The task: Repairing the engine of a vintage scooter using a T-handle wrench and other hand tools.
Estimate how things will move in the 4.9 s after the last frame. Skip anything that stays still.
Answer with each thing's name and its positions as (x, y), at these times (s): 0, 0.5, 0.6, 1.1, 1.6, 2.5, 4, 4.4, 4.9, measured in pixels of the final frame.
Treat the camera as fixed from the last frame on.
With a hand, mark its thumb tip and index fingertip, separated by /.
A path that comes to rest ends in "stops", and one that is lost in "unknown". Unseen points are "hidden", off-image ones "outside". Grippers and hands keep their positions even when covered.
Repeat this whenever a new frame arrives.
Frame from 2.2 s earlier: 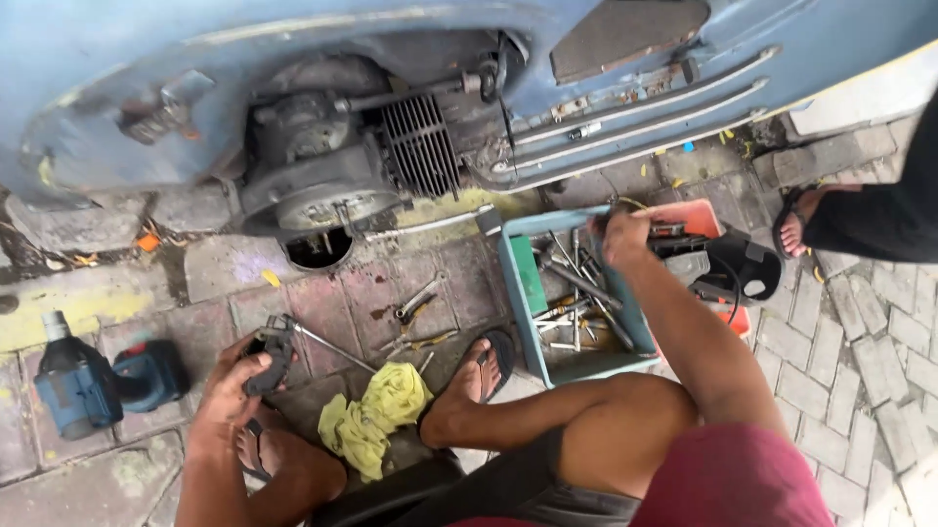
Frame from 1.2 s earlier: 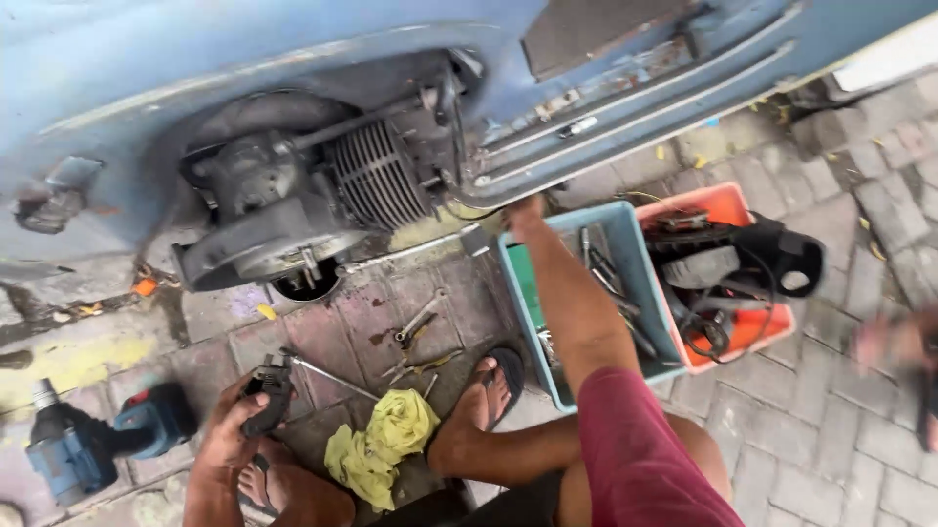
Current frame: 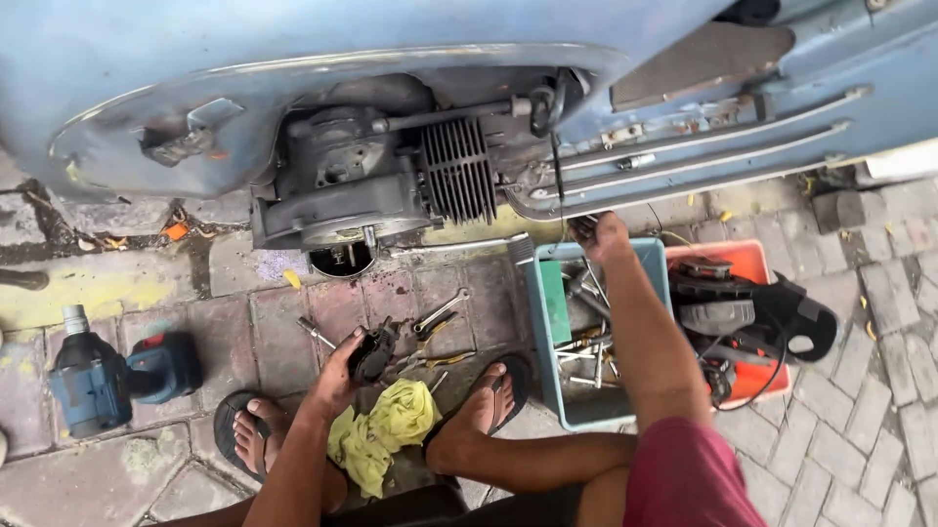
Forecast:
yellow rag: (381, 433) (381, 433) (381, 433) (381, 433) (381, 433) (417, 379) (373, 414) (375, 410) (385, 419)
black engine part: (374, 354) (424, 364) (431, 373) (580, 320) (703, 279) hidden hidden hidden hidden
small silver spanners: (440, 312) (440, 312) (440, 312) (440, 312) (440, 312) (440, 312) (436, 316) (442, 323) (555, 308)
left hand: (396, 386)/(376, 334) (396, 335)/(404, 337) (408, 343)/(411, 342) (391, 345)/(409, 351) (363, 347)/(378, 357) (386, 340)/(413, 353) (372, 406)/(357, 413) (379, 404)/(359, 410) (378, 406)/(361, 405)
right hand: (594, 201)/(587, 211) (468, 370)/(469, 343) (457, 387)/(454, 349) (595, 331)/(594, 332) (717, 287)/(727, 291) (389, 389)/(409, 337) (451, 315)/(443, 307) (449, 325)/(445, 319) (558, 325)/(567, 322)

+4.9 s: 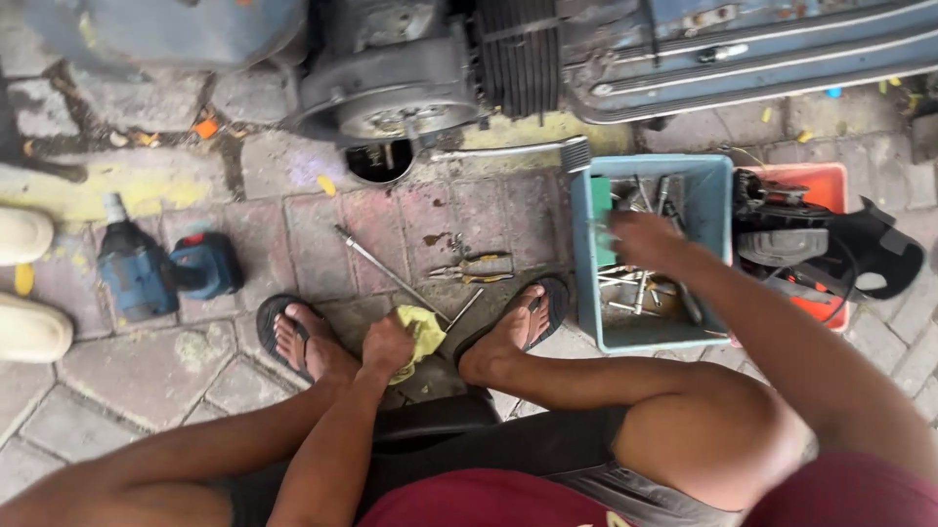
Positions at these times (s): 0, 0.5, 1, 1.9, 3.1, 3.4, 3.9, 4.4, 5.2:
T-handle socket wrench: (393, 278) (393, 278) (392, 278) (474, 302) (434, 293) (472, 265) (480, 250) (476, 225) (471, 255)
yellow rag: (419, 335) (425, 342) (399, 336) (411, 334) (399, 345) stops
left hand: (413, 323)/(396, 321) (423, 345)/(407, 320) (374, 315)/(365, 311) (391, 317)/(376, 302) (402, 266)/(404, 254) (481, 237)/(484, 238) (474, 223)/(478, 207) (459, 257)/(462, 257) (534, 353)/(518, 364)
right hand: (604, 247)/(614, 245) (542, 273)/(553, 274) (435, 308)/(441, 302) (533, 322)/(555, 334) (503, 345)/(511, 362) (498, 325)/(499, 336) (482, 302)/(484, 318) (483, 284)/(467, 319) (483, 368)/(500, 356)

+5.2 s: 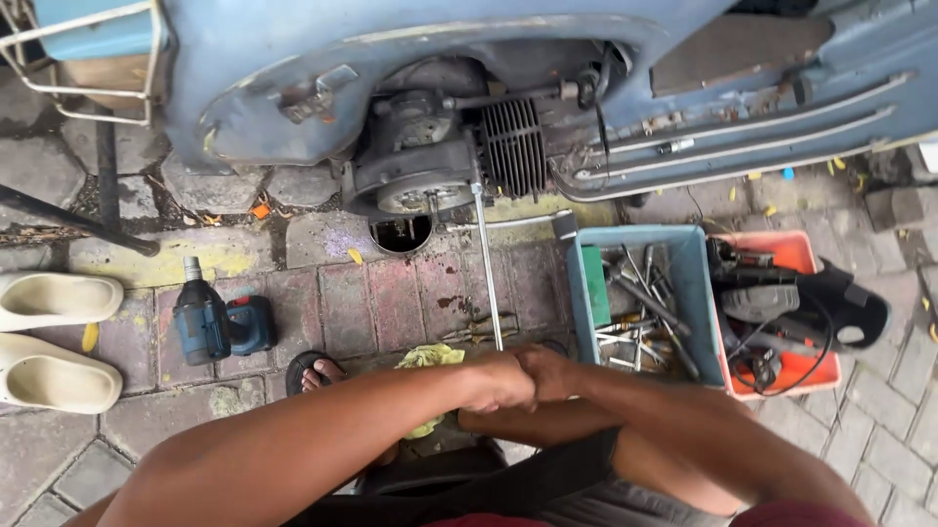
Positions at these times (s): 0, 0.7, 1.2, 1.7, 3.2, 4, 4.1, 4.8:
left hand: (543, 383)/(530, 393) (508, 388)/(488, 383) (533, 384)/(541, 375) (533, 388)/(537, 363) (501, 290)/(510, 286) (501, 274)/(502, 273) (497, 269)/(501, 273) (490, 259)/(495, 259)
right hand: (500, 398)/(514, 389) (512, 380)/(535, 367) (543, 379)/(539, 380) (524, 391)/(504, 395) (519, 384)/(491, 386) (536, 387)/(538, 378) (527, 397)/(541, 366) (471, 434)/(465, 419)

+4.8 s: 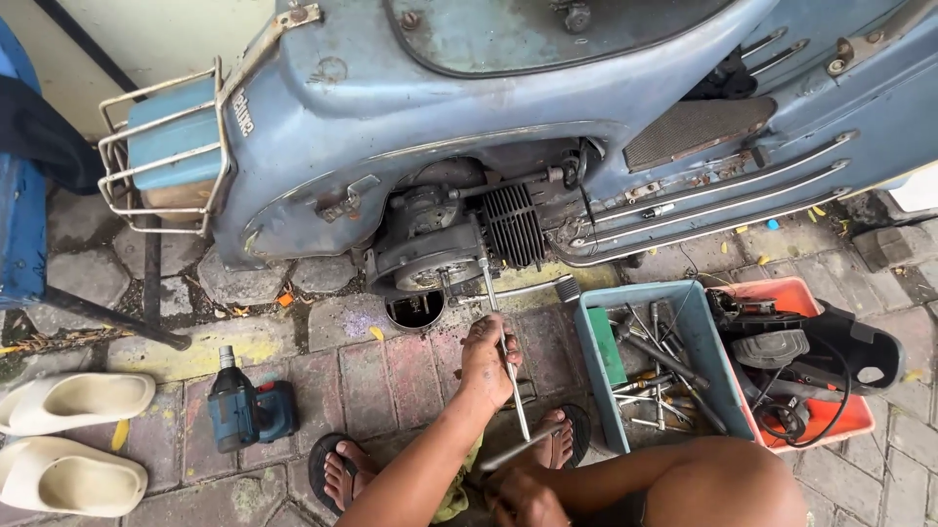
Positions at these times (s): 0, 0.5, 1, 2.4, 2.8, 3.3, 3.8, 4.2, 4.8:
T-handle socket wrench: (504, 348) (508, 349) (507, 347) (503, 351) (503, 353) (504, 349) (502, 353) (518, 367) (515, 407)
left hand: (500, 321)/(504, 321) (503, 317)/(506, 320) (469, 213)/(464, 210) (483, 213)/(472, 218) (482, 202)/(474, 208) (485, 214)/(475, 219) (478, 218)/(474, 220) (472, 209)/(475, 210) (454, 228)/(465, 199)
right hand: (496, 502)/(489, 487) (529, 376)/(528, 385) (526, 379)/(523, 385) (496, 390)/(493, 387) (498, 392)/(492, 383) (498, 394)/(492, 387) (499, 390)/(494, 380) (511, 403)/(511, 402) (535, 419)/(535, 424)

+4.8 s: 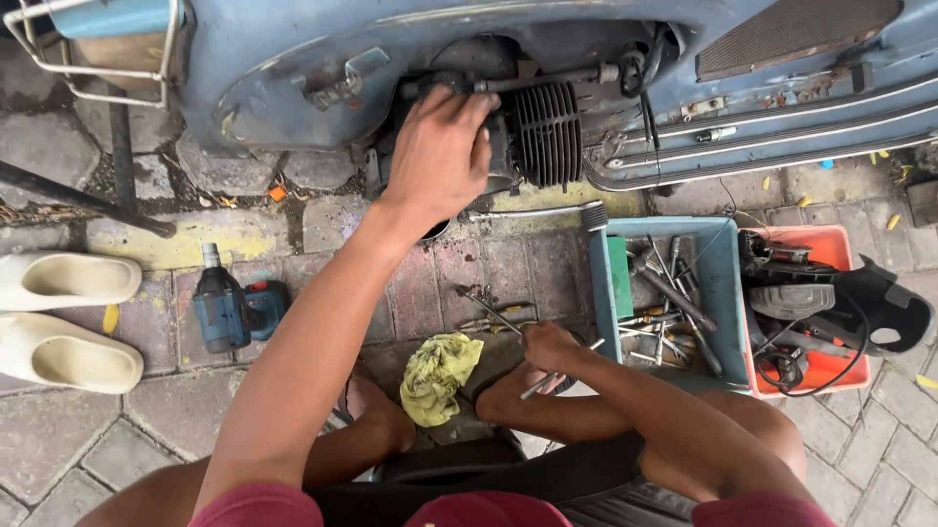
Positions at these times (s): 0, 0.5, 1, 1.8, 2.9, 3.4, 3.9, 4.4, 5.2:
T-handle socket wrench: (513, 328) (504, 330) (502, 315) (517, 281) (515, 275) (516, 279) (509, 267) stops
left hand: (475, 131)/(492, 93) (401, 164)/(411, 147) (388, 188)/(398, 190) (519, 226)/(521, 223) (519, 372)/(510, 371) (523, 342)/(515, 350) (519, 281)/(533, 291) (519, 261)/(507, 263) (517, 250)/(509, 245)
right hand: (533, 342)/(531, 347) (526, 363)/(535, 361) (519, 342)/(521, 336) (519, 308)/(515, 306) (532, 360)/(542, 357) (514, 355)/(513, 353) (485, 343)/(487, 346) (516, 357)/(520, 356) (501, 309)/(507, 310)

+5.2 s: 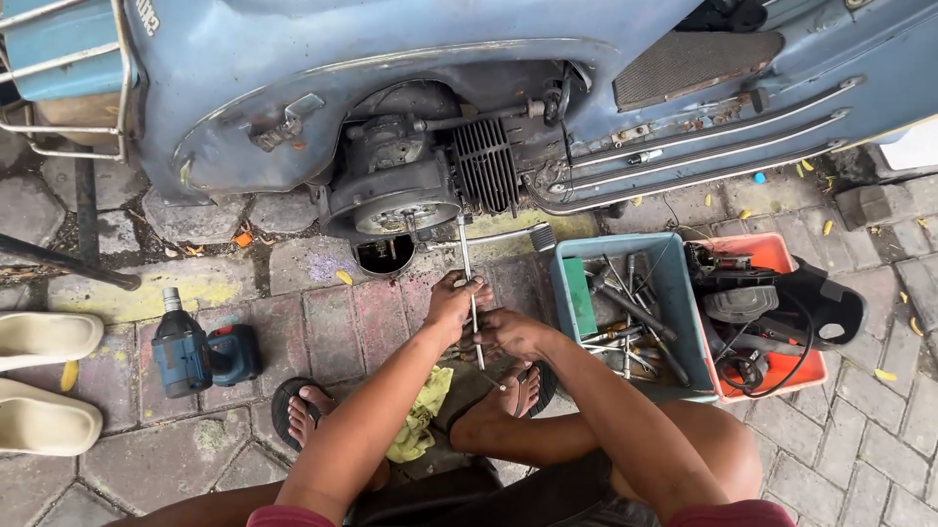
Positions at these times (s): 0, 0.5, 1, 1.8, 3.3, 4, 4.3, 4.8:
T-handle socket wrench: (472, 297) (474, 295) (471, 299) (473, 299) (467, 354) (460, 331) (430, 323) (452, 297)
left hand: (480, 276)/(473, 273) (471, 273)/(475, 275) (471, 276)/(469, 276) (474, 279)/(474, 276) (457, 339)/(463, 340) (433, 350)/(446, 347) (416, 309)/(421, 298) (449, 290)/(450, 272)
right hand: (467, 333)/(474, 335) (468, 337)/(477, 336) (465, 339)/(474, 332) (464, 346)/(471, 335) (511, 357)/(492, 360) (496, 368)/(505, 382) (448, 393)/(466, 403) (460, 382)/(455, 387)

